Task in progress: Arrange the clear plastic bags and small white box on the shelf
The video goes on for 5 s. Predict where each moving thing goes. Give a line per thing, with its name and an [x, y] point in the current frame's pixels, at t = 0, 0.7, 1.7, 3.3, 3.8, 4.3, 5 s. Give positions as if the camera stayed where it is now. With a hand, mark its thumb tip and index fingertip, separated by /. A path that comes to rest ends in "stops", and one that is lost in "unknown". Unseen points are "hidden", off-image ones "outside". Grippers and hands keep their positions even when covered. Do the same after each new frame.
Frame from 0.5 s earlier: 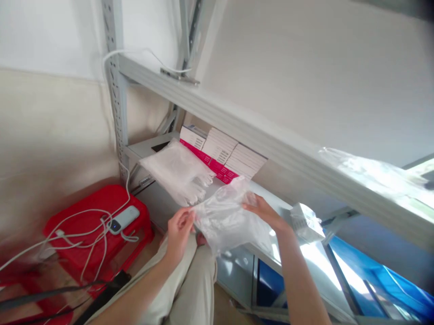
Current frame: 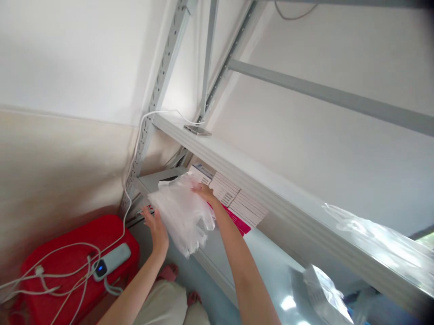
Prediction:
stack of small white boxes: [325, 296] [325, 296] [325, 296] [315, 295] [281, 298] [293, 307] [274, 295]
clear plastic bag: [323, 300] [323, 300] [323, 300] [309, 294] [275, 300] [294, 296] [268, 302]
left hand: [157, 210]/[148, 206] [170, 215]/[155, 210] unknown
right hand: [191, 189]/[194, 187] [193, 186]/[194, 185] [204, 184]/[204, 183] [321, 289]/[315, 285] [282, 286]/[276, 284] outside outside

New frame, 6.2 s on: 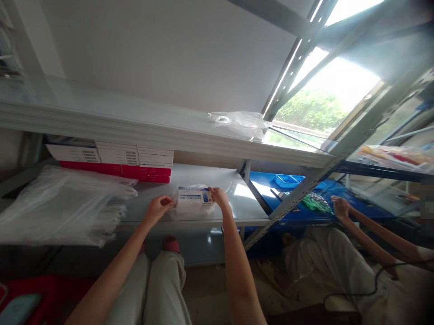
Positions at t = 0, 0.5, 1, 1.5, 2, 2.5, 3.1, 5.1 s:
stack of small white boxes: [193, 200] [195, 200] [191, 200] [189, 200] [187, 201] [190, 195] [165, 197] [53, 150]
clear plastic bag: [192, 209] [193, 211] [192, 212] [195, 211] [189, 212] [204, 212] [195, 222] [171, 200]
left hand: [176, 201]/[173, 204] [172, 198]/[174, 191] [169, 219]/[176, 208] [175, 211]/[177, 204] [168, 219]/[172, 219] [179, 209]/[172, 190] [166, 205]/[147, 176] [39, 150]/[32, 139]
right hand: [207, 187]/[209, 198] [209, 199]/[206, 198] [199, 203]/[200, 183] [194, 211]/[186, 186] [195, 210]/[187, 185] [196, 207]/[196, 172] [171, 203]/[169, 172] unknown

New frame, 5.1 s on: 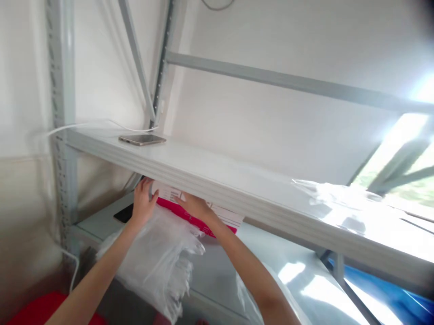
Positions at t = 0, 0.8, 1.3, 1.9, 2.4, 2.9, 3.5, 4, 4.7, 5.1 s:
clear plastic bag: [261, 293] outside outside outside outside outside [280, 311] outside [277, 315] [273, 314]
left hand: [159, 190]/[158, 181] [238, 311]/[242, 311] [233, 309]/[236, 288] [259, 321]/[252, 316] [246, 285]/[237, 277] [242, 274]/[235, 258] [236, 282]/[226, 276] [241, 268]/[238, 266] [241, 321]/outside unknown

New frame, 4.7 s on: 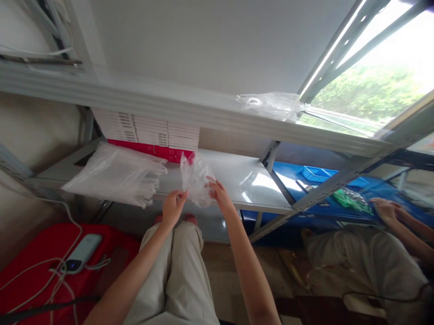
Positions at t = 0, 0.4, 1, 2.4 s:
clear plastic bag: [196, 179] [196, 179] [200, 182] [200, 192]
right hand: [210, 184]/[207, 179] [213, 187]/[207, 183] [204, 201]/[202, 202] [216, 184]/[212, 179]

